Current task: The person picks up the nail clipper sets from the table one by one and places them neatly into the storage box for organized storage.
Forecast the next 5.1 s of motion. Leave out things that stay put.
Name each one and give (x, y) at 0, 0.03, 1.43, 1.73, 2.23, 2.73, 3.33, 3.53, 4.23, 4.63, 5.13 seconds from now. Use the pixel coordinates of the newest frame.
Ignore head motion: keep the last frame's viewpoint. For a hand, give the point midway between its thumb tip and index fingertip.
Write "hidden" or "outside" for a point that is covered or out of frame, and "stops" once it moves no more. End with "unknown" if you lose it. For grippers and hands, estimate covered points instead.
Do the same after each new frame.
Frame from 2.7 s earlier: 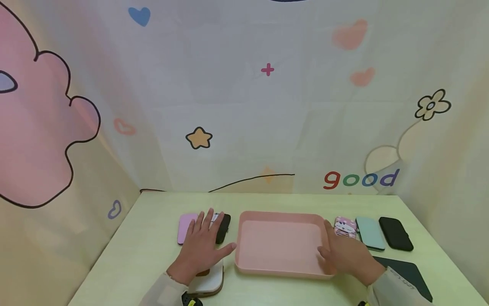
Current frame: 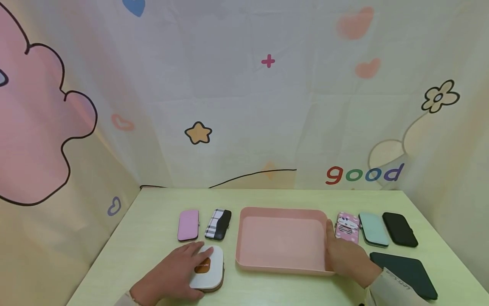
white square nail clipper case with brown label: (206, 268) (206, 268) (209, 261) (217, 254) (231, 244) (242, 239) (251, 233) (254, 231) (260, 232) stops
left hand: (214, 263) (214, 263) (217, 256) (223, 248) (236, 241) (248, 236) (257, 230) (259, 229) (265, 230) stops

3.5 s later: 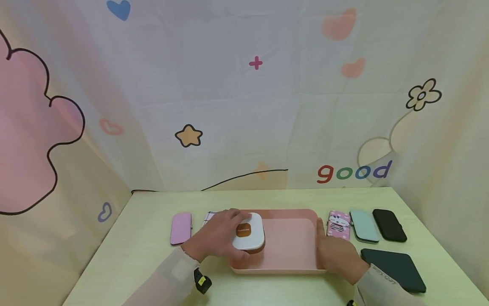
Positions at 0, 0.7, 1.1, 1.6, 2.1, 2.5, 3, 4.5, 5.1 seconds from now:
left hand: (251, 230) (258, 231) (257, 233) (257, 233) (256, 230) (255, 229) (256, 230) (225, 223) (221, 224)

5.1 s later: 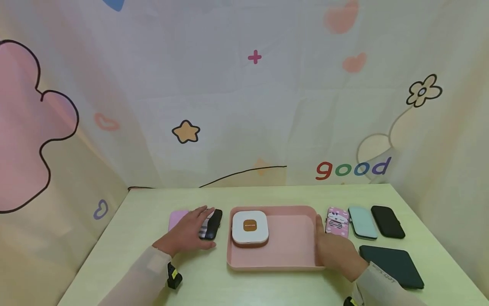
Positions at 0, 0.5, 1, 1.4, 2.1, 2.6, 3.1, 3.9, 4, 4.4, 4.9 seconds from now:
black and white plaid nail clipper case: (210, 224) (211, 224) (211, 224) (211, 226) (212, 229) (212, 229) (216, 221) (245, 217) (249, 217) (262, 217) (276, 218)
left hand: (219, 221) (218, 220) (220, 221) (221, 222) (222, 225) (223, 223) (227, 216) (254, 212) (258, 212) (269, 211) (283, 213)

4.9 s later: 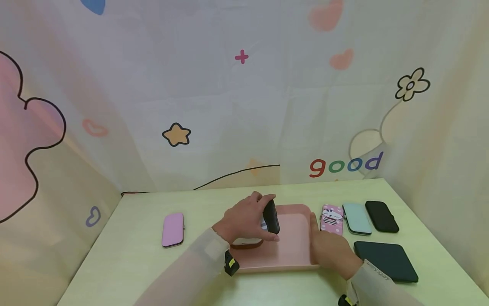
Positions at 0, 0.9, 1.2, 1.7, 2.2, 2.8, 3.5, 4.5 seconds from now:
black and white plaid nail clipper case: (269, 218) (279, 225) (279, 228) (279, 231) (279, 233) (277, 233) (277, 230) (275, 228)
left hand: (277, 213) (284, 221) (284, 223) (283, 227) (281, 229) (278, 229) (277, 226) (268, 221)

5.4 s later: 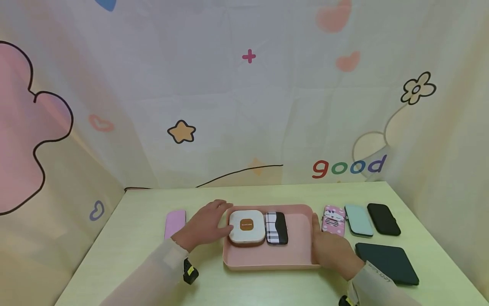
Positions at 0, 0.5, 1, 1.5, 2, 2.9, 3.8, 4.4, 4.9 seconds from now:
plain pink nail clipper case: (175, 223) (175, 223) (175, 223) (180, 225) (182, 226) (186, 232) (202, 230) (223, 229) (243, 227)
left hand: (235, 212) (213, 215) (197, 219) (192, 221) (191, 222) (193, 226) (209, 222) (226, 220) (242, 218)

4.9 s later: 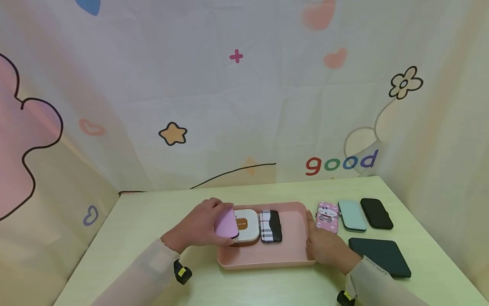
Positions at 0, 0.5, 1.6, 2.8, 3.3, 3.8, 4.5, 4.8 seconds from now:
plain pink nail clipper case: (226, 224) (244, 220) (274, 219) (294, 225) (298, 227) stops
left hand: (236, 218) (252, 214) (280, 213) (299, 219) (304, 223) (304, 224) (300, 226) (295, 229)

